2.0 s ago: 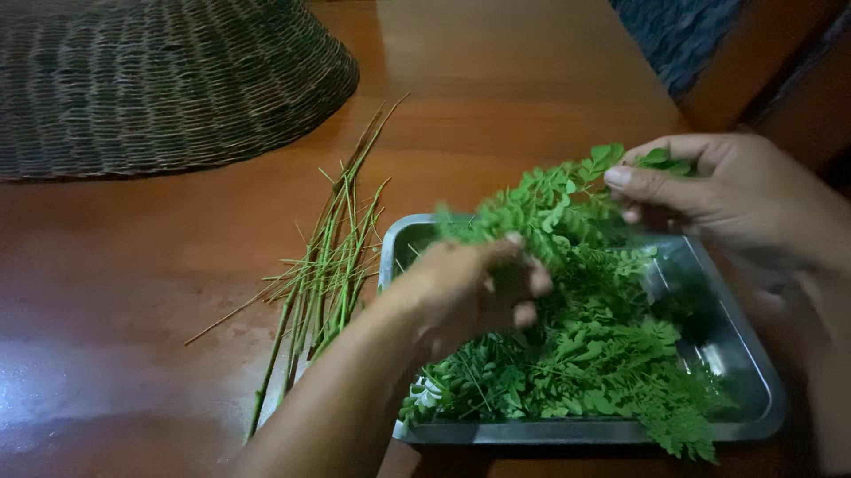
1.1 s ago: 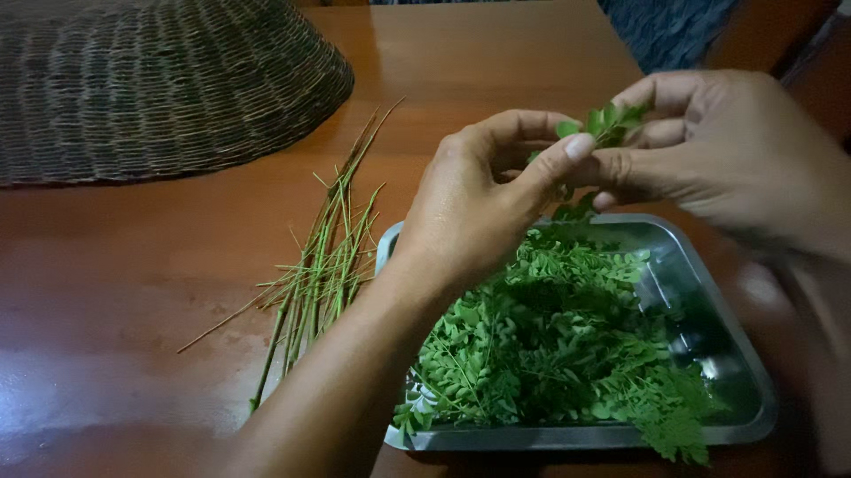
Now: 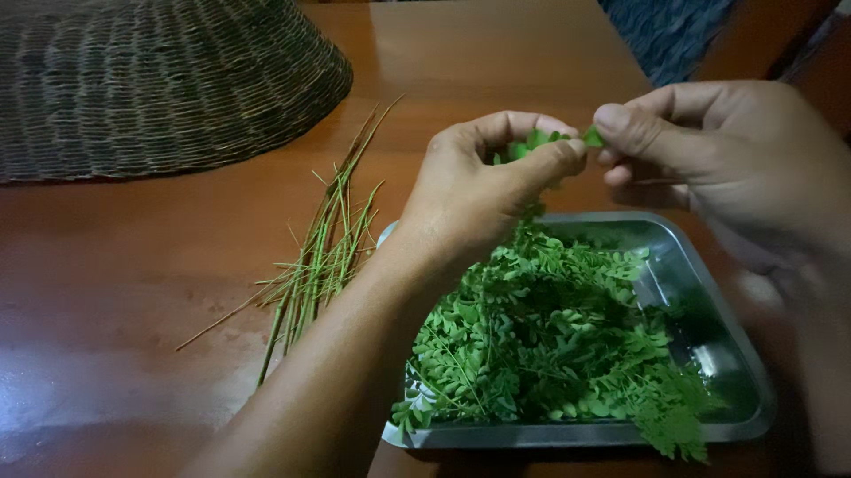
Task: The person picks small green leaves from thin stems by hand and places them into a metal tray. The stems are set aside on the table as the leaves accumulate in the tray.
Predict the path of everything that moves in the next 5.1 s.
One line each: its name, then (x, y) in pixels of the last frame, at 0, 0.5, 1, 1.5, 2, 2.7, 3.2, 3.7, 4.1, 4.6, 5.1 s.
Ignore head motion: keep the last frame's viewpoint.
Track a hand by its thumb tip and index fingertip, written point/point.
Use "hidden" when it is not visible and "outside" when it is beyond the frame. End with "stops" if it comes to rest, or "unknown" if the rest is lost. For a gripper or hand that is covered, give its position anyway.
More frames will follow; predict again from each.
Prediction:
thin green moringa stem: (539, 179) (554, 175) (553, 175) (550, 175) (554, 164) (572, 138) (598, 139) (599, 134) (616, 120) (642, 110) (649, 111)
left hand: (577, 150)/(567, 147) (563, 145)/(557, 144) (562, 143)/(559, 144) (559, 151)/(554, 147) (560, 149)/(552, 148) (572, 145)/(561, 142) (574, 150)/(566, 151) (568, 152)/(561, 150) (559, 152)/(554, 148) (564, 155)/(559, 152) (561, 159)/(560, 154)
right hand: (616, 120)/(605, 144) (631, 110)/(597, 139) (614, 113)/(600, 138) (613, 104)/(580, 154) (609, 118)/(598, 139) (600, 129)/(572, 154) (643, 97)/(618, 131) (597, 133)/(581, 169) (643, 121)/(609, 140) (609, 133)/(590, 156) (596, 135)/(576, 162)

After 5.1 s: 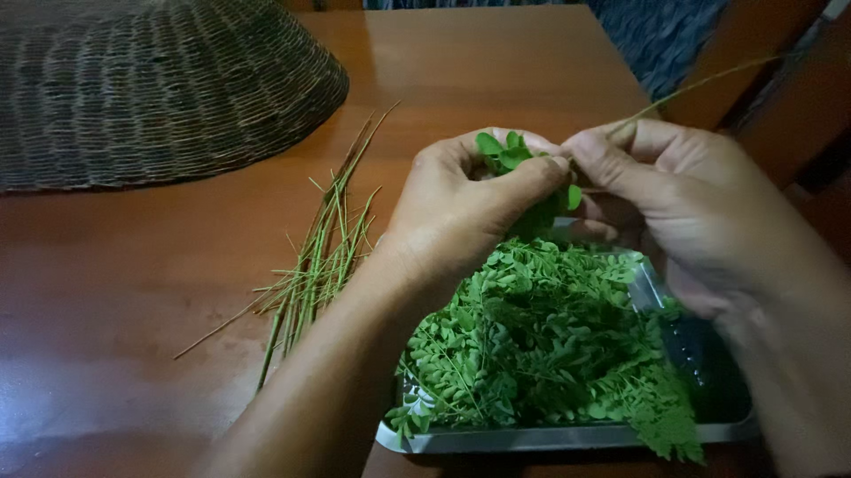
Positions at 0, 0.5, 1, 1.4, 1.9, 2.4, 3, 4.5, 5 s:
thin green moringa stem: (638, 116) (664, 113) (696, 103) (601, 144) (511, 115) (526, 185) (508, 184) (320, 258) hidden
bunch of green moringa leaves: (529, 178) (528, 175) (505, 199) (528, 277) hidden hidden hidden hidden hidden
left hand: (553, 162)/(553, 157) (555, 157)/(557, 155) (545, 202)/(543, 197) (527, 245)/(526, 233) (522, 134)/(533, 134) (512, 199)/(507, 204) (535, 186)/(512, 183) (332, 242)/(339, 244) (355, 222)/(361, 212)
right hand: (587, 139)/(569, 165) (627, 110)/(609, 129) (675, 100)/(654, 111) (578, 185)/(571, 201) (525, 249)/(532, 261) (618, 141)/(641, 70) (561, 185)/(543, 179) (499, 234)/(523, 225) (505, 230)/(514, 234)

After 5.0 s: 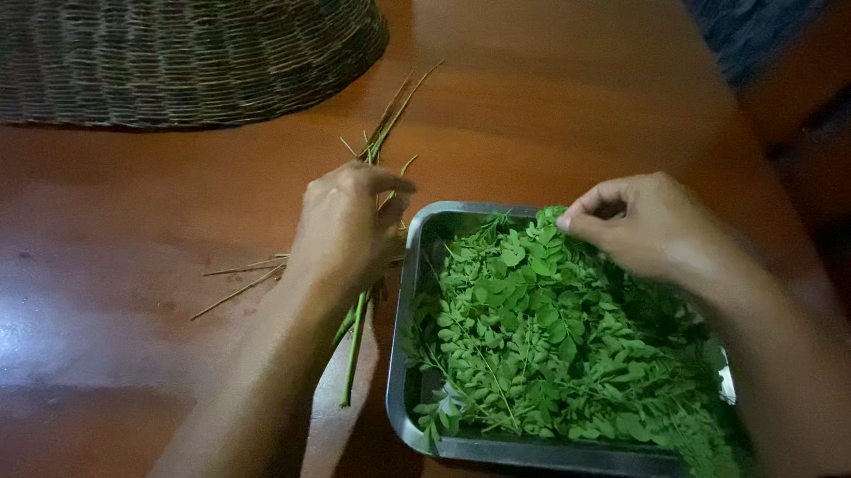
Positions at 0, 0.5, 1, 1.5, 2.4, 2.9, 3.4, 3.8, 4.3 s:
small green leaf with stalk: (553, 216) (559, 217) (598, 178) (664, 168) (642, 175) (647, 171) (627, 179) hidden hidden
left hand: (401, 198)/(408, 188) (499, 183)/(511, 170) (604, 182)/(598, 176) (596, 183)/(594, 179) (597, 206)/(583, 194) (638, 186)/(619, 166) (598, 155)/(586, 181) (507, 200)/(498, 199) (361, 199)/(352, 195)
right hand: (562, 224)/(569, 229) (571, 215)/(578, 228) (627, 176)/(611, 202) (689, 157)/(651, 185) (674, 162)/(646, 182) (676, 159)/(644, 177) (654, 164)/(625, 180) (588, 249)/(591, 245) (572, 203)/(566, 187)

